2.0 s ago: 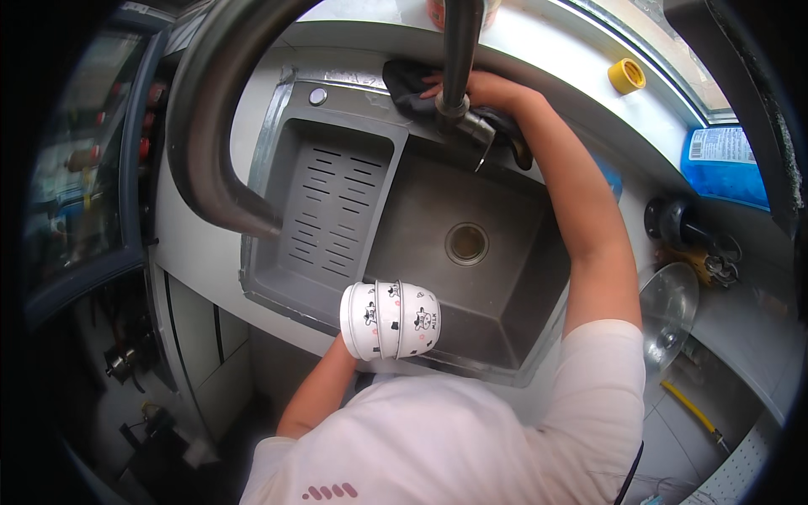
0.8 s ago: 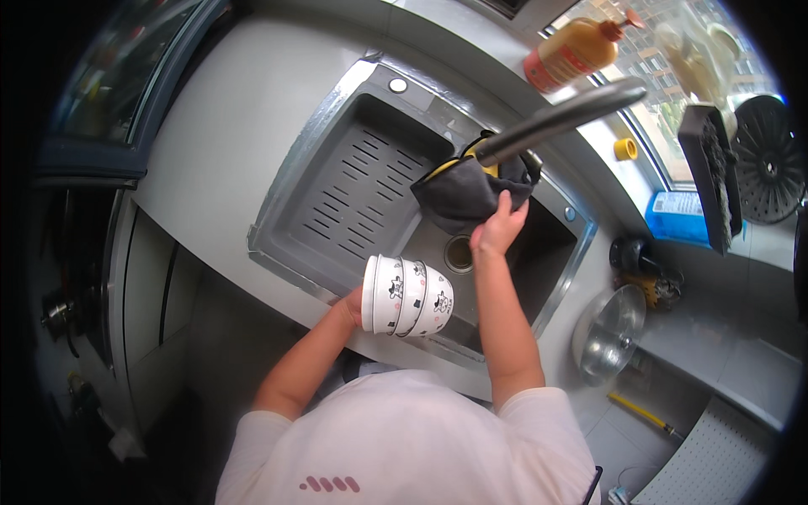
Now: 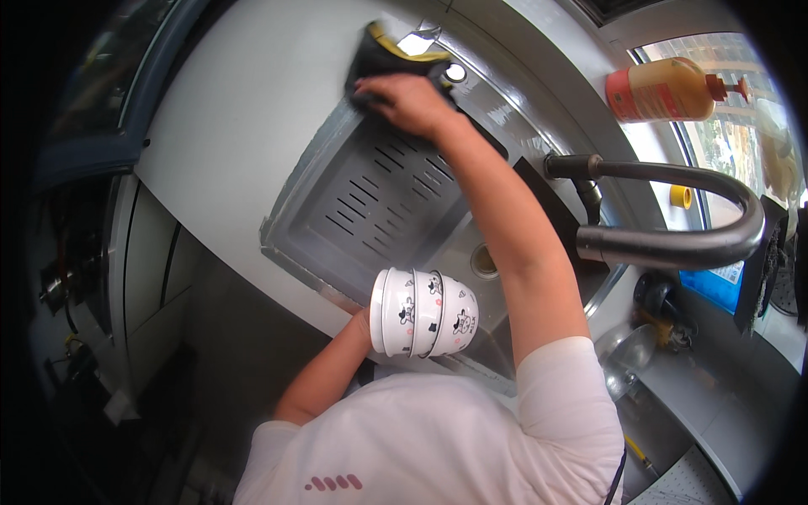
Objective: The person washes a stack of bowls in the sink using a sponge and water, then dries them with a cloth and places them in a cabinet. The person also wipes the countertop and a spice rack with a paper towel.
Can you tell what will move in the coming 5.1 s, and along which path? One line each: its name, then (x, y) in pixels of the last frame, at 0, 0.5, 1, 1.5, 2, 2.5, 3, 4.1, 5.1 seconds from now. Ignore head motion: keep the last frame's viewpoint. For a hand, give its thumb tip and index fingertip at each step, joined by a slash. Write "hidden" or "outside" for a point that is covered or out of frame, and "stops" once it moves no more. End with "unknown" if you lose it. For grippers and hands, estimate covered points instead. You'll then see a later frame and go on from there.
stack of white patterned bowls: (423, 313) (423, 302) (410, 276) (422, 267) (414, 241) (440, 270) (516, 297) (455, 349) (492, 360)
dark gray and yellow cloth: (394, 68) (532, 270) (518, 400) (468, 395) (484, 483) (515, 466) (525, 449) (433, 424) (508, 424)
left hand: (427, 296)/(449, 289) (419, 297)/(443, 282) (392, 259)/(425, 272) (410, 251)/(435, 267) (402, 232)/(424, 247) (430, 271)/(449, 271) (500, 302)/(515, 305) (417, 361)/(459, 345) (478, 351)/(503, 362)
right hand: (372, 105)/(359, 87) (545, 182)/(529, 169) (502, 393)/(513, 380) (431, 348)/(439, 336) (493, 478)/(501, 476) (509, 423)/(523, 429) (502, 386)/(516, 381) (415, 356)/(422, 350) (478, 371)/(492, 365)

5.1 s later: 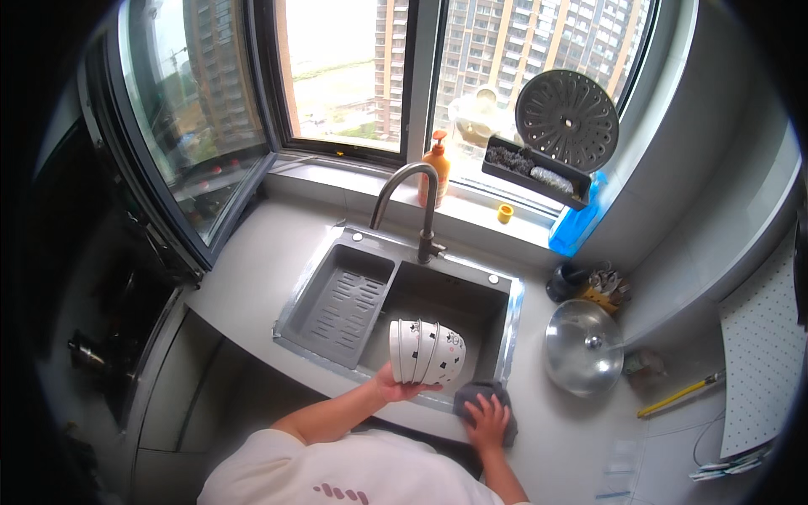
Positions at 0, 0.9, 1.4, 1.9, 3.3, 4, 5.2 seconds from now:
stack of white patterned bowls: (427, 352) (420, 356) (364, 318) (294, 280) (405, 271) (446, 275) (234, 324)
dark gray and yellow cloth: (485, 412) (472, 369) (408, 379) (308, 355) (268, 283) stops
left hand: (414, 349)/(435, 350) (399, 348)/(429, 351) (347, 336)/(373, 324) (276, 297)/(302, 287) (392, 281)/(380, 239) (419, 286)/(438, 232) (224, 342)/(238, 329)
right hand: (465, 422)/(469, 405) (502, 358)/(493, 351) (428, 348)/(414, 341) (317, 302)/(317, 296) (412, 288)/(451, 266) (449, 286)/(493, 265) (267, 316)/(272, 307)

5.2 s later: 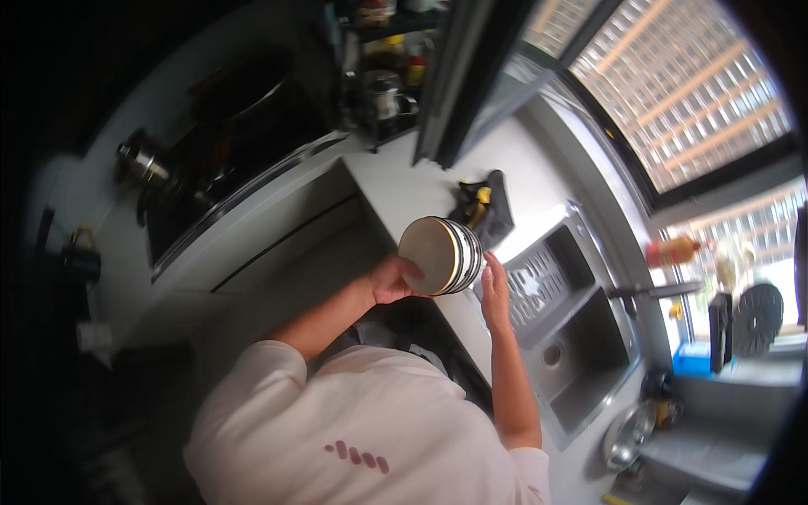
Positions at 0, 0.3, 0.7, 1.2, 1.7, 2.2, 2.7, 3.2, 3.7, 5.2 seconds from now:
stack of white patterned bowls: (441, 256) (364, 246) (289, 269) (226, 270) (198, 286) (202, 284) (200, 279) (225, 285) (253, 281) (319, 263)
pull-out dish drawer: (268, 245) (268, 245) (268, 245) (268, 245) (268, 245) (238, 240) (245, 241) (283, 279) (294, 322) (294, 322)
left hand: (418, 273)/(437, 260) (351, 266)/(367, 251) (292, 290)/(299, 269) (224, 289)/(231, 268) (195, 304)/(198, 287) (199, 302)/(201, 286) (198, 296)/(201, 279) (218, 300)/(223, 286) (244, 294)/(252, 283) (311, 277)/(301, 259)
right hand: (483, 269)/(486, 254) (432, 245)/(438, 222) (379, 279)/(372, 257) (319, 253)/(321, 252) (276, 236)/(270, 246) (277, 213)/(260, 211) (279, 223)/(261, 230) (283, 269)/(284, 282) (281, 267)/(285, 270) (324, 248)/(335, 248)

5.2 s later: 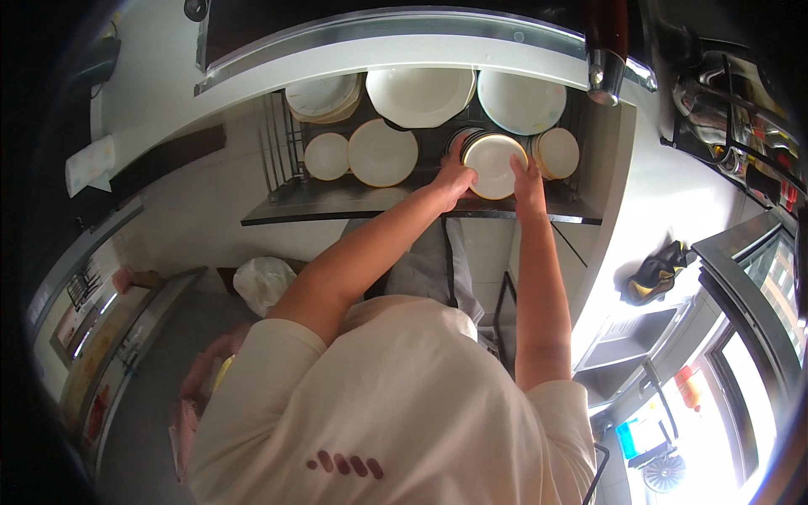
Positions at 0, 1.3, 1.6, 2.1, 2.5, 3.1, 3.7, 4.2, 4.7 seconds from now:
stack of white patterned bowls: (490, 163) (485, 155) (479, 157) (457, 156) (356, 153) (348, 144) (322, 140) stops
pull-out dish drawer: (419, 213) (419, 213) (419, 213) (419, 213) (419, 213) (419, 213) (419, 213) (415, 205) (415, 138)
left hand: (475, 180)/(465, 136) (480, 175)/(457, 142) (467, 177)/(456, 144) (450, 180)/(445, 143) (376, 177)/(367, 150) (381, 163)/(372, 148) (386, 185)/(360, 145) (374, 215)/(389, 160) (367, 157)/(367, 103)
right hand: (512, 155)/(513, 152) (506, 157)/(512, 154) (501, 162)/(509, 155) (491, 168)/(504, 155) (398, 170)/(422, 149) (394, 161)/(421, 145) (403, 205)/(419, 153) (435, 218)/(411, 158) (433, 158)/(419, 99)

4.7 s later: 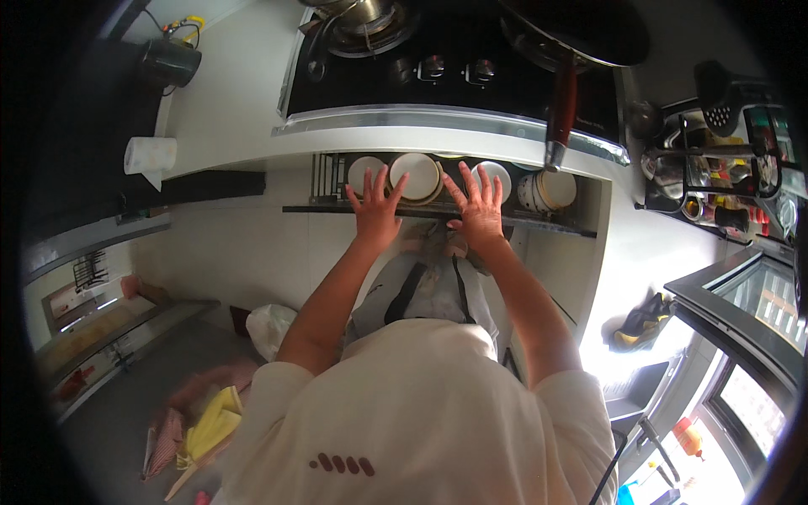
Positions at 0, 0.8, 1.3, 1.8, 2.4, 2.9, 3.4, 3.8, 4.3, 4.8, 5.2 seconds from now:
dark gray and yellow cloth: (641, 322) (641, 322) (641, 322) (641, 322) (641, 322) (641, 322) (641, 322) (638, 317) (622, 317) (605, 408) (572, 443)
pull-out dish drawer: (437, 213) (445, 157) (445, 157) (445, 157) (445, 157) (445, 157) hidden hidden hidden hidden hidden
left hand: (400, 220)/(407, 175) (401, 179)/(386, 158) (377, 187)/(386, 170) (407, 209)/(419, 198) (474, 242)/(485, 229) (548, 313)/(557, 307) (612, 337)/(621, 339) (595, 337)/(623, 339) (589, 337)/(597, 335) (633, 409)/(622, 418) (600, 432)/(592, 428)
right hand: (452, 226)/(446, 177) (478, 142)/(458, 147) (487, 223)/(481, 219) (481, 343)/(480, 340) (506, 334)/(503, 327) (532, 360)/(532, 352) (550, 378)/(551, 369) (567, 367)/(568, 357) (567, 376)/(567, 367) (562, 406)/(565, 392) (558, 476)/(574, 457)

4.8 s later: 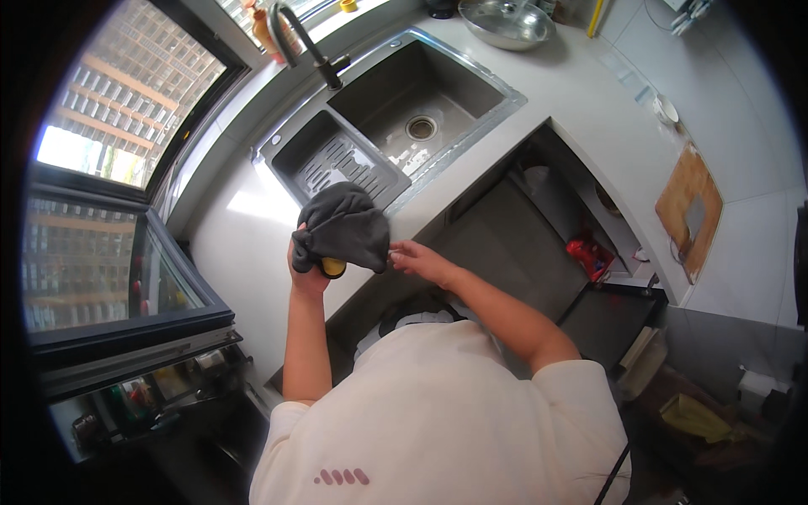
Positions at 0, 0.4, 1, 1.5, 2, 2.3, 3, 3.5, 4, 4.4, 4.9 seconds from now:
dark gray and yellow cloth: (341, 229) (404, 200) (354, 179) (338, 138) (367, 134) (369, 130) (375, 142) (375, 131) (363, 152) (398, 149) (399, 224)
left hand: (300, 228)/(321, 211) (356, 209)/(370, 203) (301, 196)/(316, 188) (362, 192)/(319, 153) (295, 143)/(286, 120) (290, 130)/(288, 104) (282, 125)/(280, 116) (271, 138)/(271, 129) (266, 143)/(265, 134) (295, 199)/(296, 189) (331, 229)/(330, 224)
right hand: (393, 253)/(388, 250) (447, 167)/(415, 168) (404, 103)/(396, 86) (375, 76)/(378, 42) (457, 81)/(465, 73) (463, 61)/(471, 65) (481, 77)/(471, 66) (489, 89)/(478, 76) (464, 110)/(461, 94) (496, 147)/(497, 138) (472, 192)/(477, 189)

